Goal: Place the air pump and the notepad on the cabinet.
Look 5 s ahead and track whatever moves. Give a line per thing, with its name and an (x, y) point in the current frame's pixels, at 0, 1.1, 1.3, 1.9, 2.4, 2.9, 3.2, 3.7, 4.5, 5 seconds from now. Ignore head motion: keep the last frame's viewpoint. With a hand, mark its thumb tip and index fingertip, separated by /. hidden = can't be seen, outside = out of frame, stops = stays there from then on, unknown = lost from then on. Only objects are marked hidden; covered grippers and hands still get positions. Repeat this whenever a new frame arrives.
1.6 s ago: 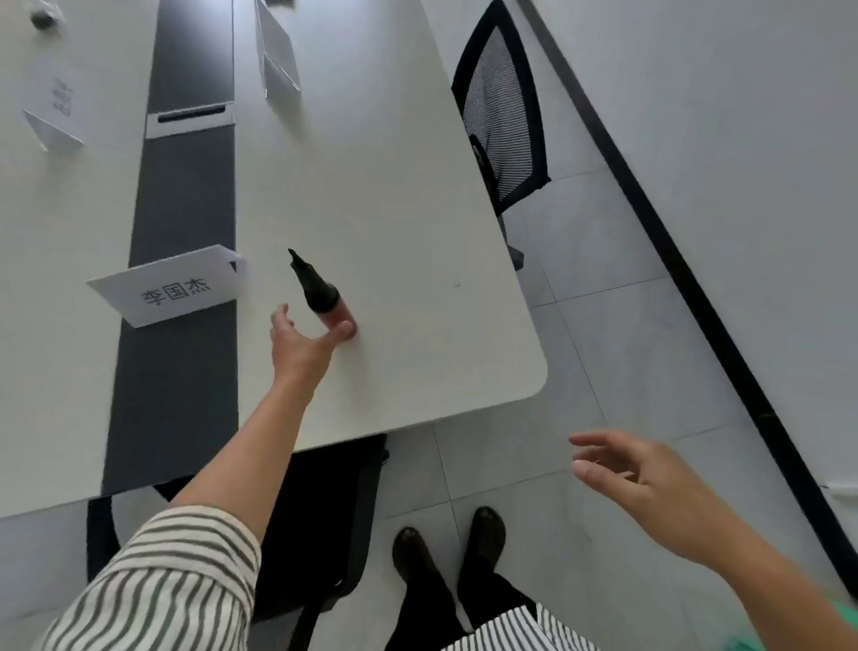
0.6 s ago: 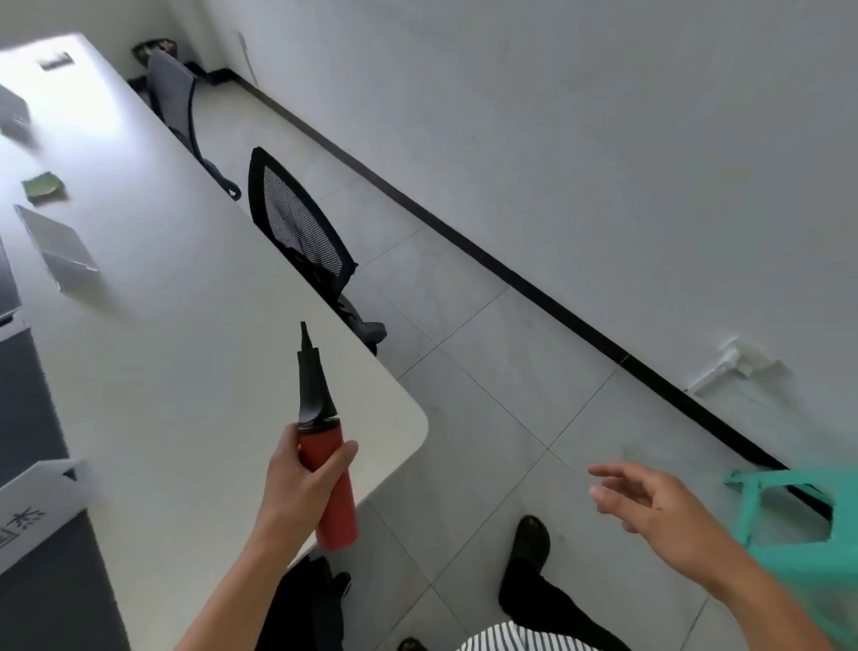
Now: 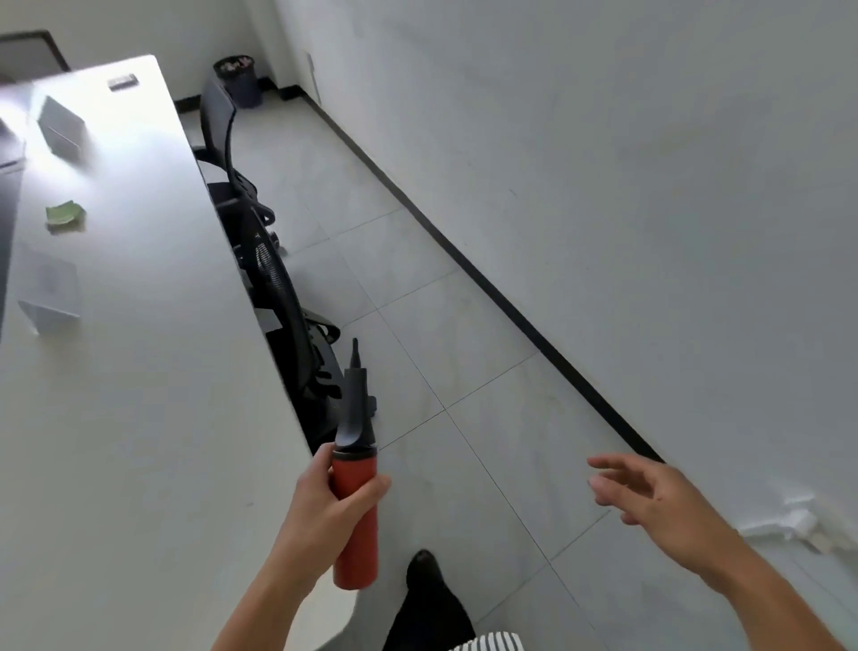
red and black air pump: (354, 470) (301, 145) (279, 156) (162, 111) (110, 131) (37, 178) (28, 202) (18, 170) (170, 84) (175, 29)
green and white sticky notepad: (64, 213) (64, 213) (64, 213) (64, 213) (64, 213) (64, 213) (76, 198) (97, 172) (271, 79) (267, 38)
left hand: (389, 481)/(371, 470) (322, 149)/(309, 153) (297, 158)/(286, 163) (180, 114)/(168, 116) (124, 130)/(117, 141) (52, 171)/(48, 186) (41, 194)/(41, 209) (35, 164)/(29, 178) (185, 87)/(177, 90) (189, 34)/(182, 35)
right hand: (590, 482)/(583, 466) (410, 116)/(406, 117) (366, 109)/(362, 109) (256, 94)/(252, 95) (126, 116)/(122, 120) (55, 208)/(30, 212) (73, 227)/(45, 226) (64, 181)/(87, 179) (250, 84)/(261, 84) (253, 43)/(263, 33)

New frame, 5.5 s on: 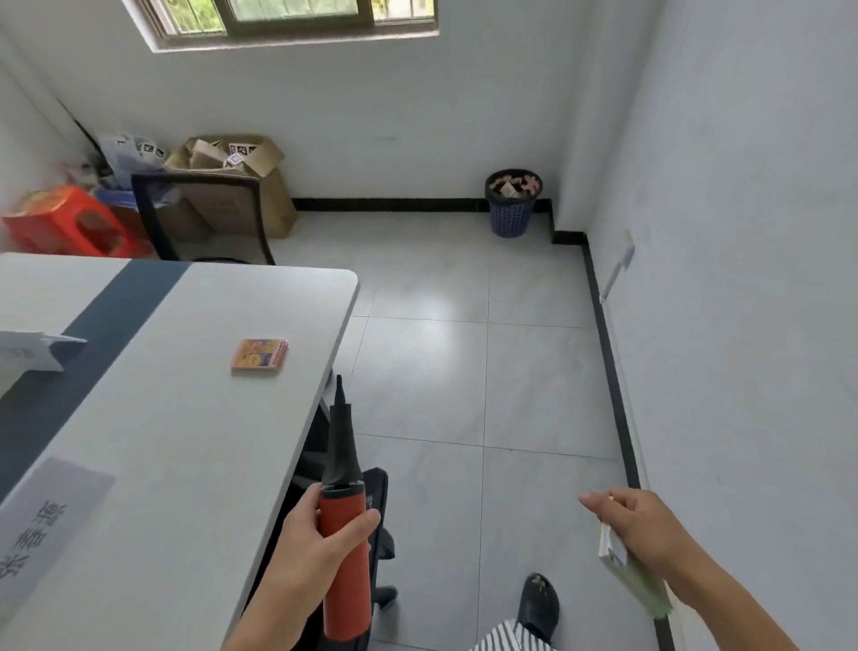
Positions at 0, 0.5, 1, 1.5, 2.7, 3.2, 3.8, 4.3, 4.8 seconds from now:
red and black air pump: (343, 507) (315, 381) (226, 332) (262, 371) (200, 425) (401, 396) (760, 460) outside hidden
green and white sticky notepad: (633, 570) (504, 335) (383, 266) (273, 324) (227, 340) (299, 321) (482, 420) outside hidden
pink spiral notepad with colorful cover: (260, 354) (260, 354) (260, 354) (260, 354) (248, 347) (317, 313) (477, 396) outside hidden
left hand: (377, 516)/(360, 501) (340, 374)/(325, 375) (250, 321)/(237, 327) (277, 351)/(264, 365) (214, 395)/(202, 420) (391, 379)/(389, 389) (709, 452)/(746, 468) outside unknown
right hand: (575, 496)/(627, 531) (459, 314)/(483, 319) (342, 269)/(365, 267) (235, 338)/(251, 331) (216, 335)/(219, 343) (266, 344)/(311, 349) (492, 471)/(484, 436) outside unknown

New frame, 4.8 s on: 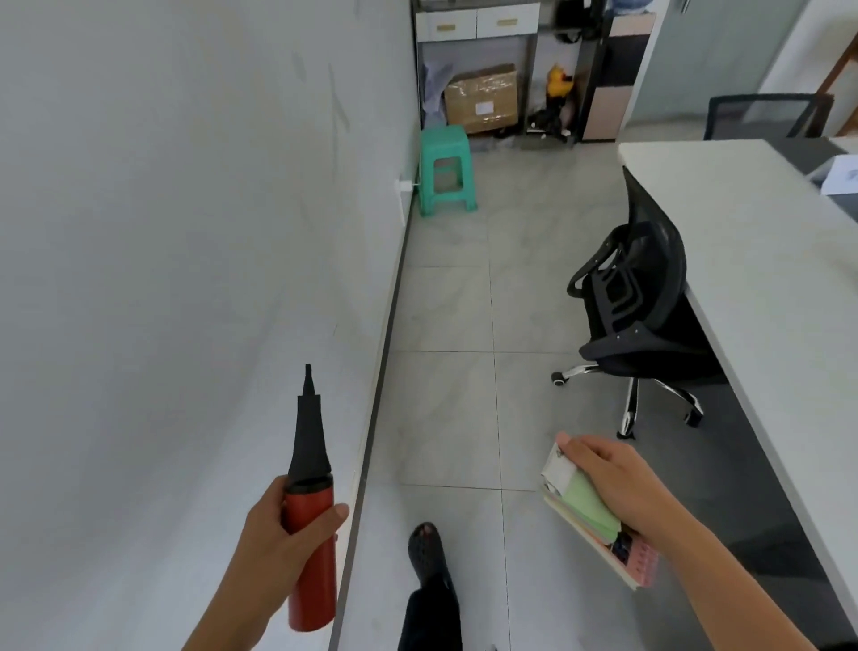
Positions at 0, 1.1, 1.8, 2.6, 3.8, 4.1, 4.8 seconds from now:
red and black air pump: (308, 499) (444, 128) (467, 56) (471, 35) outside outside outside
green and white sticky notepad: (581, 494) (545, 103) (536, 55) (532, 18) outside outside outside
pink spiral notepad with colorful cover: (610, 537) (558, 120) (543, 66) (539, 25) outside outside outside
left hand: (345, 508)/(324, 487) (457, 131)/(449, 127) (478, 58)/(471, 56) (479, 37)/(474, 36) outside outside outside
right hand: (557, 432)/(566, 479) (538, 107)/(542, 119) (535, 61)/(533, 70) (529, 23)/(530, 31) outside outside outside

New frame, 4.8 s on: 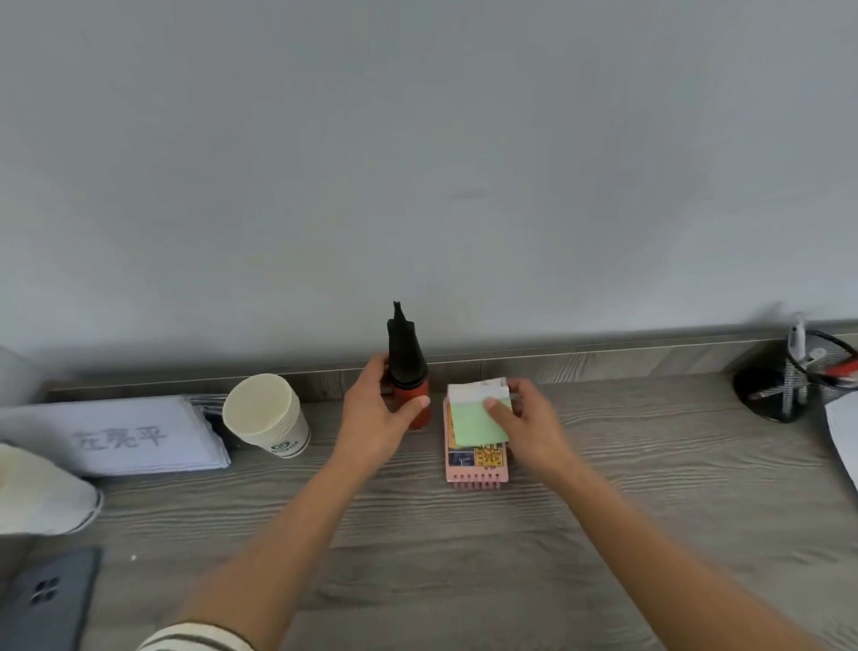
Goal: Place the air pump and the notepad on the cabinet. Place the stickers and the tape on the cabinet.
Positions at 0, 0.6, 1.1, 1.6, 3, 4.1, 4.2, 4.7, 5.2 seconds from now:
green and white sticky notepad: (479, 412) (474, 414) (448, 417) (447, 418) hidden hidden hidden hidden hidden
pink spiral notepad with colorful cover: (476, 452) (456, 446) (456, 446) (456, 446) hidden hidden hidden hidden hidden
left hand: (427, 399)/(406, 358) (407, 451)/(385, 420) (369, 588)/(364, 568) (387, 586)/(391, 550) outside unknown
right hand: (489, 400)/(494, 388) (467, 464)/(478, 400) (456, 444)/(441, 410) (528, 530)/(527, 504) unknown

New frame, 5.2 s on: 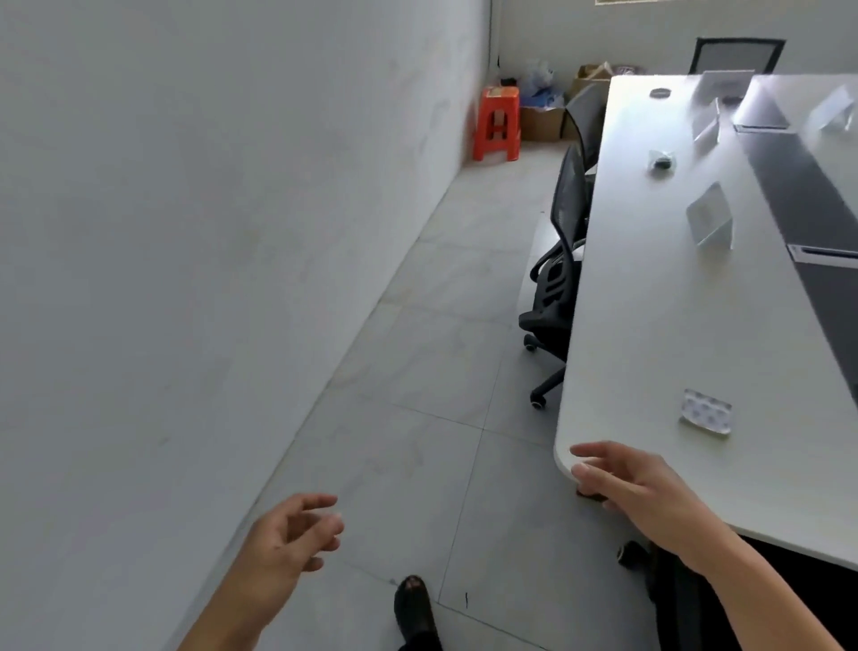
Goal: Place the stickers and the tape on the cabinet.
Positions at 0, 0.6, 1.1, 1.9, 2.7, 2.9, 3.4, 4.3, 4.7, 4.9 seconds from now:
patterned pack of stickers: (706, 412) (706, 412) (694, 409) (477, 219) (386, 187) (393, 174) (415, 134) (521, 94) (572, 82) (586, 78)
left hand: (333, 519)/(338, 507) (473, 285)/(479, 281) (527, 288)/(531, 285) (462, 205)/(469, 219) (392, 165)/(396, 174) (406, 156)/(403, 163) (428, 122)/(426, 128) (538, 89)/(534, 92) (592, 75)/(585, 80) (607, 74)/(601, 76)
right hand: (574, 470)/(566, 457) (635, 375)/(639, 376) (667, 407)/(704, 407) (458, 231)/(484, 209) (441, 178)/(439, 181) (466, 157)/(464, 161) (494, 130)/(495, 132) (584, 94)/(586, 100) (625, 120)/(629, 125) (648, 138)/(659, 142)

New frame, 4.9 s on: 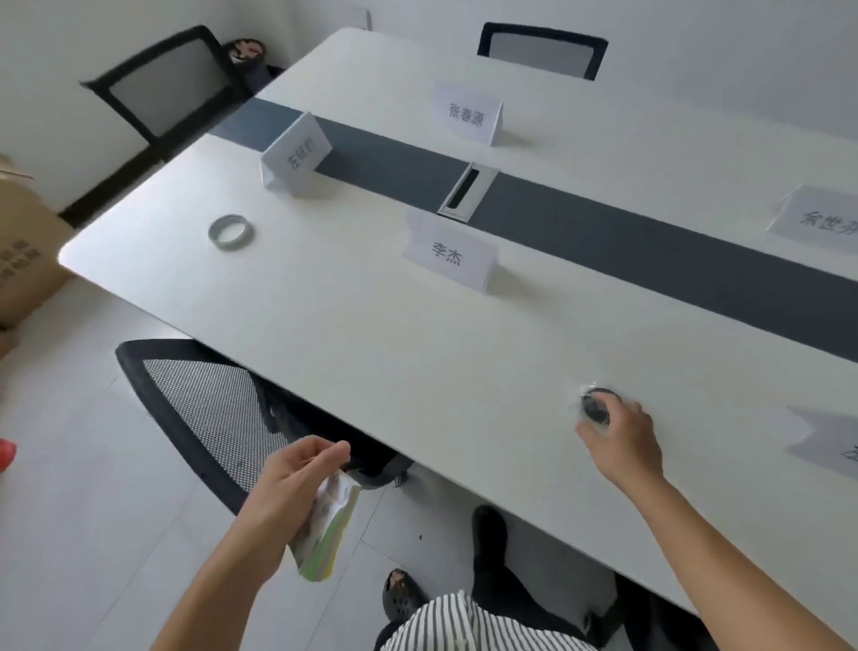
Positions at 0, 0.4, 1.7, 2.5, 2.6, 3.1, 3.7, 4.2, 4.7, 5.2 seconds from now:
patterned pack of stickers: (324, 526) (343, 538) outside outside outside outside outside outside outside outside
small black tape roll in clear wrapper: (599, 405) (557, 393) (58, 487) (68, 281) (92, 270) (240, 233) (248, 251) (138, 229) outside outside
white tape roll: (231, 231) (231, 231) (231, 231) (231, 231) (231, 231) (231, 231) (227, 231) (100, 196) outside outside
left hand: (349, 445)/(352, 471) (349, 454)/(352, 479) outside outside outside outside outside outside outside outside
right hand: (579, 420)/(591, 401) (555, 399)/(554, 391) outside outside (17, 230)/(21, 243) (189, 212)/(217, 198) (203, 231)/(232, 219) (92, 176)/(106, 173) outside outside

